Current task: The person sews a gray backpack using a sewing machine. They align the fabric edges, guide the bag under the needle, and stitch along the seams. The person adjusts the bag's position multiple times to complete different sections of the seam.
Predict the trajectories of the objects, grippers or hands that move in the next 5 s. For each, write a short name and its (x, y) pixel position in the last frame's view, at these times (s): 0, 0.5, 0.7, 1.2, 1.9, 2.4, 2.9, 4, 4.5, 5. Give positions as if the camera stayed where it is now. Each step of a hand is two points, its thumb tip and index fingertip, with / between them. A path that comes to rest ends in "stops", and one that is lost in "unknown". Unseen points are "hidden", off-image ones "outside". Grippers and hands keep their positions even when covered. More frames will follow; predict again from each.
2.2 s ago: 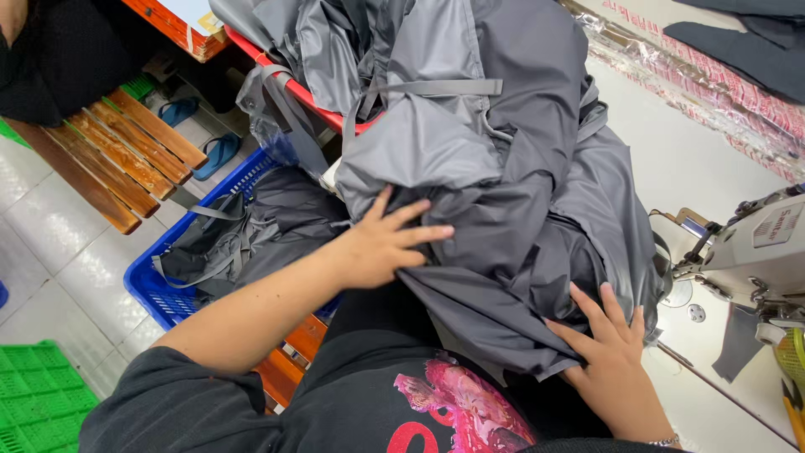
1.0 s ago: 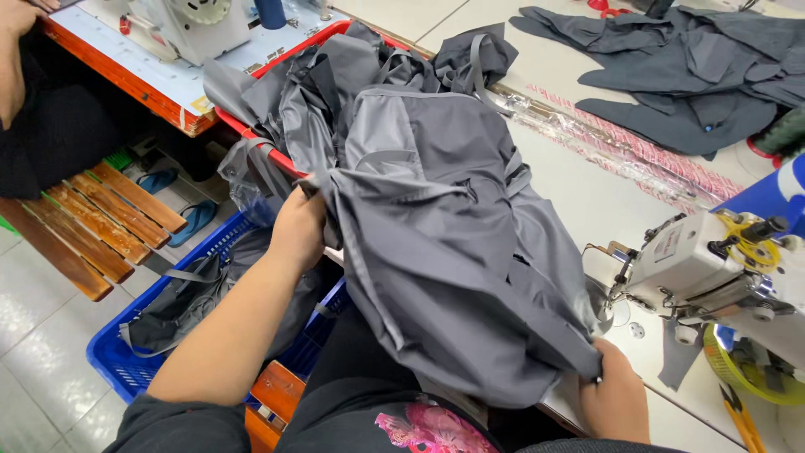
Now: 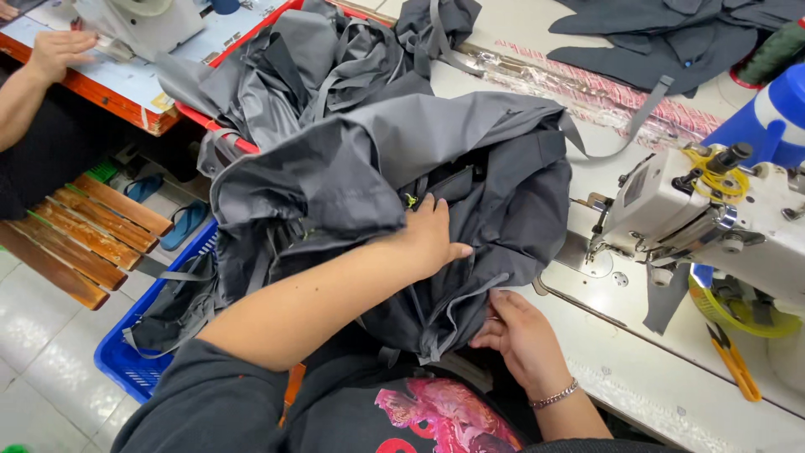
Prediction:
gray backpack: (409, 208) (391, 210) (389, 206) (367, 168) (373, 203) (402, 214) (469, 211) (400, 187) (384, 195) (393, 198)
left hand: (471, 251)/(438, 199) (456, 260)/(450, 217) (449, 264)/(448, 219) (399, 223)/(409, 196) (353, 254)/(280, 177) (332, 98)/(329, 98) (613, 67)/(597, 60) (499, 252)/(538, 238) (462, 283)/(470, 276) (466, 291)/(483, 273)
right hand: (491, 290)/(483, 304) (466, 267)/(477, 245) (488, 278)/(498, 264) (465, 285)/(469, 246) (463, 310)/(492, 277) (522, 346)/(517, 297) (460, 374)/(477, 329) (468, 334)/(440, 307) (518, 291)/(534, 266) (642, 200)/(665, 165)

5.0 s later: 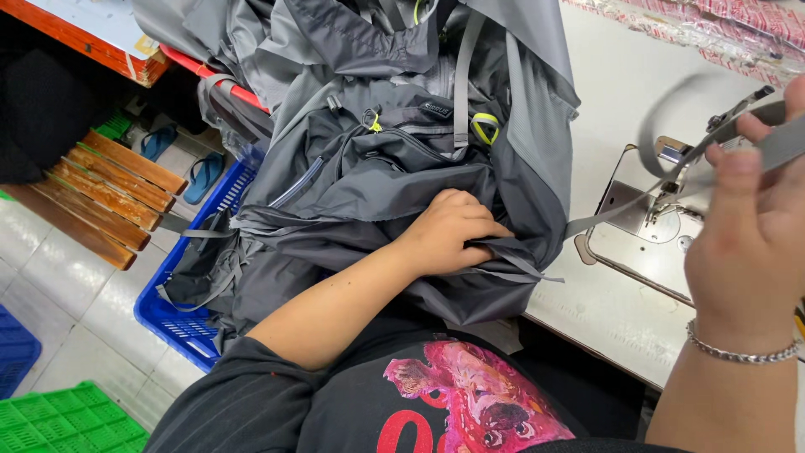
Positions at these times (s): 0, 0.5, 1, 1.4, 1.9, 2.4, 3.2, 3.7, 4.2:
gray backpack: (402, 151) (402, 152) (415, 148) (420, 145) (406, 146) (401, 150) (420, 150) (450, 150) (477, 134)
left hand: (490, 256)/(511, 235) (508, 256)/(521, 226) (514, 256)/(521, 234) (552, 233)/(559, 229) (495, 261)/(507, 255) (494, 282)/(517, 260) (528, 277)/(559, 264) (590, 265)/(586, 260) (631, 223)/(631, 216)
right hand: (748, 151)/(797, 97) (496, 286)/(510, 274) (538, 261)/(547, 252) (531, 274)/(541, 258) (568, 200)/(552, 214) (564, 252)/(572, 267) (571, 235)/(569, 240) (637, 243)/(645, 254) (655, 245)/(642, 237)

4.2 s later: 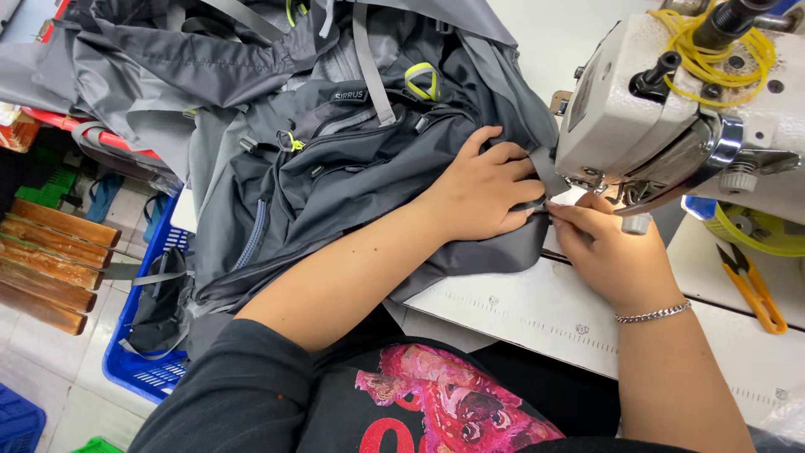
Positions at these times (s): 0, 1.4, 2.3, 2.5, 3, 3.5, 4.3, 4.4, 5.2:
gray backpack: (352, 138) (363, 132) (367, 130) (371, 130) (373, 136) (373, 119) (371, 121) (369, 124) (377, 130)
left hand: (532, 202)/(531, 195) (547, 160)/(548, 97) (529, 201)/(532, 157) (460, 231)/(442, 216) (461, 249)/(440, 247) (429, 161)/(438, 148) (513, 202)/(522, 171) (526, 200)/(529, 174) (534, 204)/(529, 209)
right hand: (564, 220)/(551, 213) (564, 237)/(543, 222) (532, 254)/(532, 248) (526, 261)/(527, 256) (533, 269)/(521, 255) (507, 268)/(502, 257) (510, 266)/(507, 260) (511, 267)/(509, 260) (515, 272)/(511, 265)

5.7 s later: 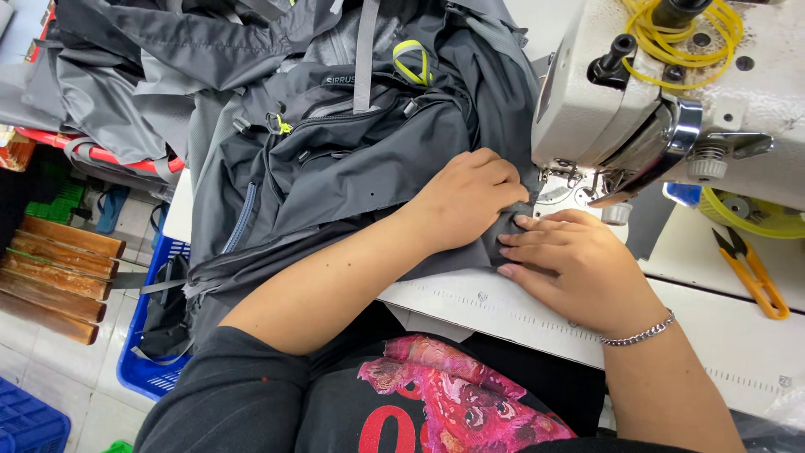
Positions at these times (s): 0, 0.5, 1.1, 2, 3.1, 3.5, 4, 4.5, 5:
left hand: (508, 197)/(516, 197) (504, 193)/(519, 199) (507, 214)/(528, 209) (518, 201)/(536, 195) (511, 193)/(529, 187) (507, 195)/(534, 187) (505, 193)/(534, 188) (519, 183)/(533, 173) (529, 167)/(526, 160)
right hand: (503, 265)/(503, 254) (513, 244)/(514, 239) (552, 213)/(546, 210) (562, 197)/(558, 191) (534, 246)/(526, 236) (538, 241)/(526, 229) (535, 241)/(522, 235) (530, 248)/(520, 241) (535, 214)/(529, 201)

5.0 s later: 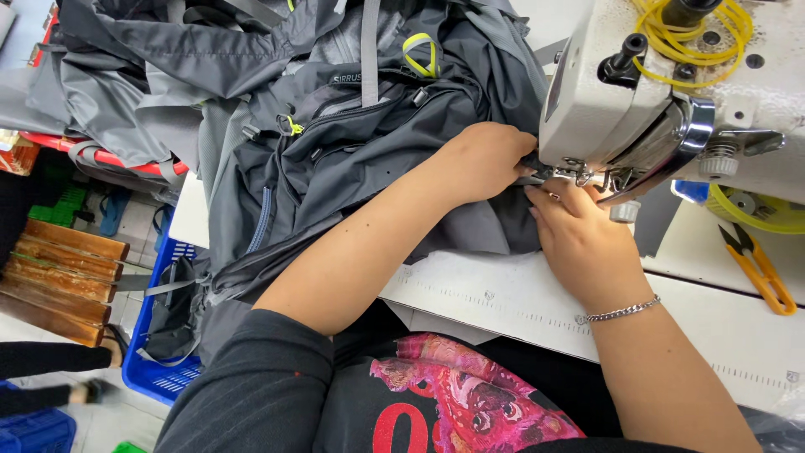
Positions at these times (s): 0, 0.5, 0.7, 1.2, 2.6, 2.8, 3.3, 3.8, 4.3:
left hand: (531, 164)/(527, 156) (535, 163)/(525, 158) (536, 165)/(524, 158) (540, 167)/(529, 156) (497, 185)/(507, 180) (519, 174)/(519, 131) (509, 178)/(527, 185) (505, 186)/(530, 181) (536, 176)/(522, 182)
right hand: (537, 210)/(531, 197) (541, 211)/(525, 196) (542, 214)/(524, 196) (540, 209)/(511, 193) (542, 226)/(524, 203) (538, 228)/(523, 203) (540, 226)/(536, 222) (546, 210)/(560, 190) (552, 205)/(561, 184)

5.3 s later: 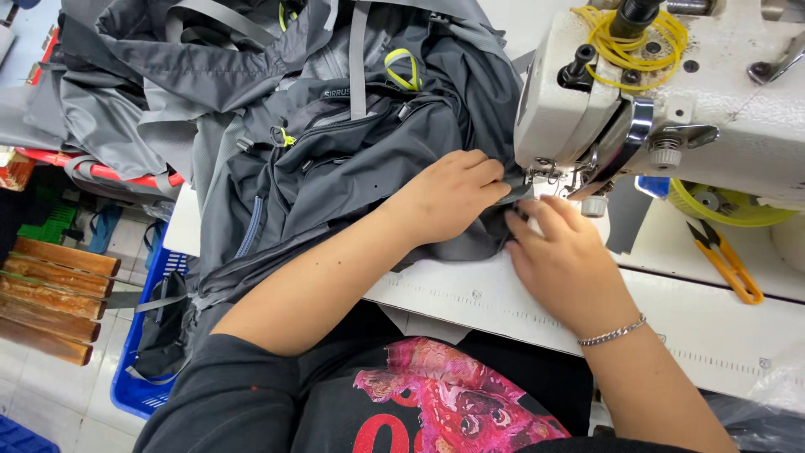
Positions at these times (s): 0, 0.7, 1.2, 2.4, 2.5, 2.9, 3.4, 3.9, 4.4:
gray backpack: (346, 132) (345, 144) (345, 150) (351, 145) (352, 149) (351, 153) (348, 153) (345, 167) (340, 190)
left hand: (497, 184)/(496, 191) (505, 195)/(504, 198) (510, 204)/(493, 220) (500, 198)/(490, 210) (504, 190)/(494, 204) (507, 180)/(503, 193) (479, 200)/(473, 209) (498, 218)/(476, 223) (497, 221)/(496, 219)
right hand: (511, 238)/(508, 216) (479, 260)/(483, 232) (467, 262)/(471, 242) (460, 248)/(470, 229) (461, 246)/(470, 233) (487, 245)/(489, 236) (430, 290)/(442, 255) (435, 302)/(434, 289) (464, 318)/(455, 302)

